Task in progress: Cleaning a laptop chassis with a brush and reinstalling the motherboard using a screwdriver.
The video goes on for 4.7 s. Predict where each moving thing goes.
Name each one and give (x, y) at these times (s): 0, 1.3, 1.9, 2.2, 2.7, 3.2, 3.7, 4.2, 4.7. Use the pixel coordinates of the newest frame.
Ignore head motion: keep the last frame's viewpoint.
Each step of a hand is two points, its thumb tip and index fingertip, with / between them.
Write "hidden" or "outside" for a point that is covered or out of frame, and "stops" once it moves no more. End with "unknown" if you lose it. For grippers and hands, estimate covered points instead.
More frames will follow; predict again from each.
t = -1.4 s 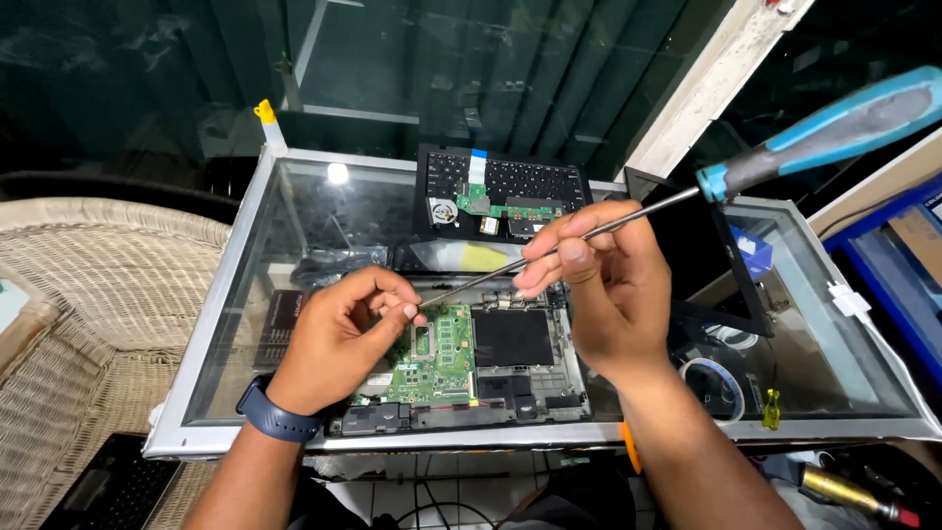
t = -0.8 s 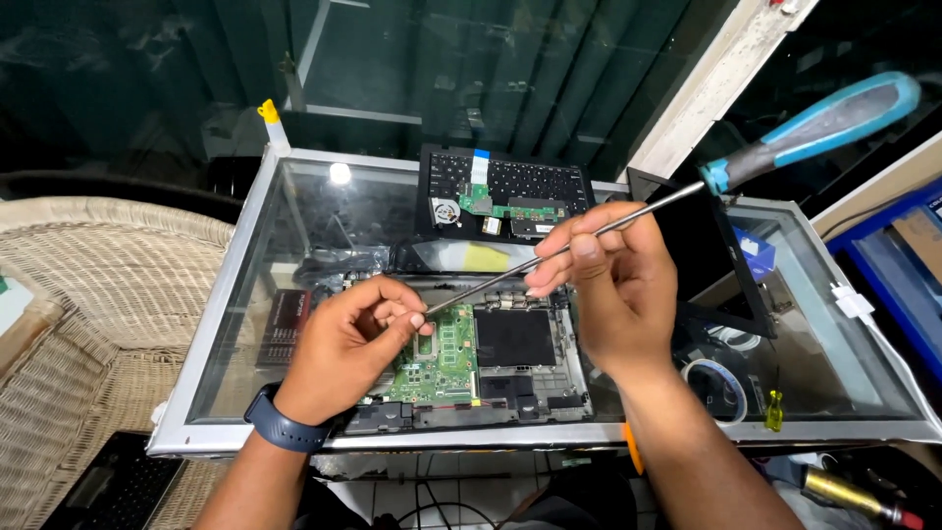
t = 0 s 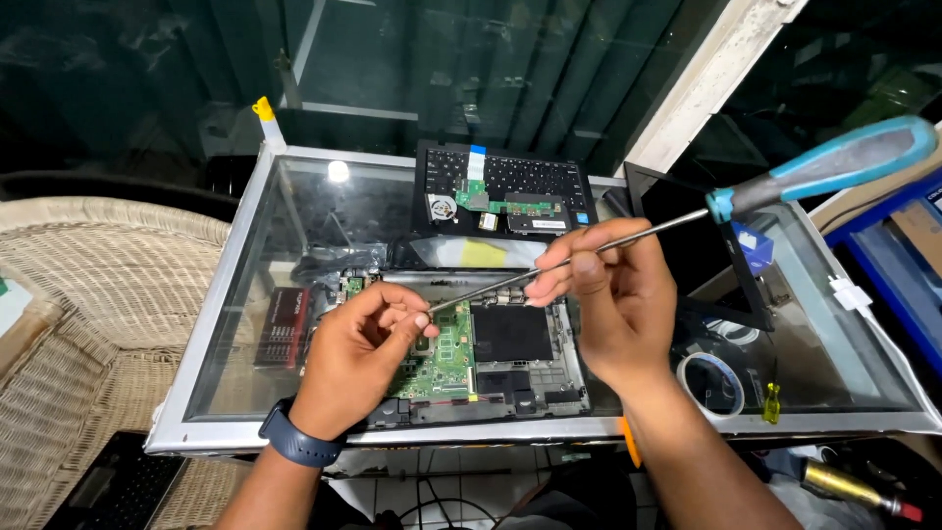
long screwdriver with blue and black handle: (689, 218) (557, 206) (505, 227) (505, 239) (502, 250) (507, 245) (509, 248) (710, 240) (739, 268)
left hand: (423, 318)/(426, 306) (455, 371)/(460, 369) (438, 367)/(452, 378) (447, 364)/(454, 375) (478, 350)/(484, 354) (488, 338)/(485, 349) (463, 329)/(473, 333) (372, 306)/(380, 302) (430, 280)/(427, 283)
right hand: (589, 248)/(579, 246) (513, 280)/(506, 280) (487, 293)/(486, 304) (482, 302)/(491, 311) (479, 309)/(481, 307) (475, 312)/(477, 293) (475, 310)/(470, 312) (588, 282)/(580, 279) (616, 295)/(605, 293)

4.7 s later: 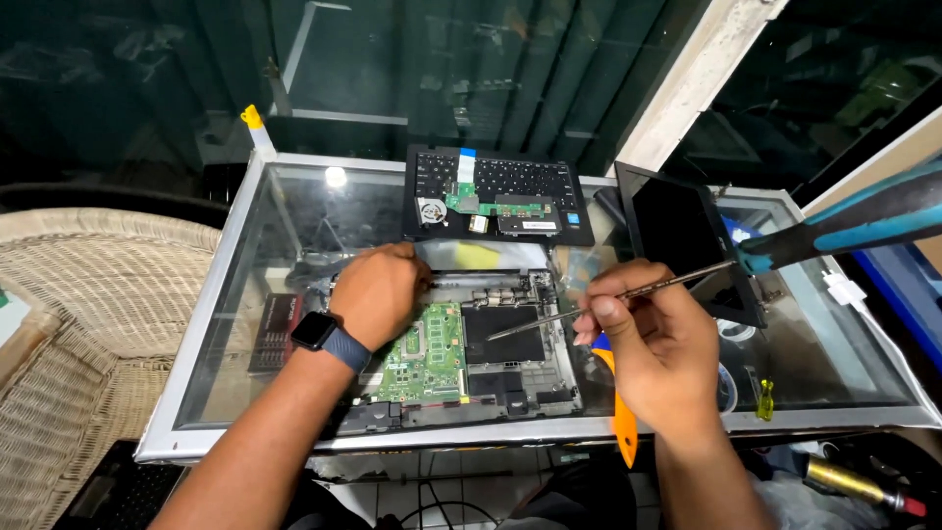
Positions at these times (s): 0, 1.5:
long screwdriver with blue and black handle: (721, 266) (704, 447)
left hand: (421, 285)/(419, 288) (416, 453)/(419, 447)
right hand: (601, 296)/(590, 294) (614, 445)/(609, 439)

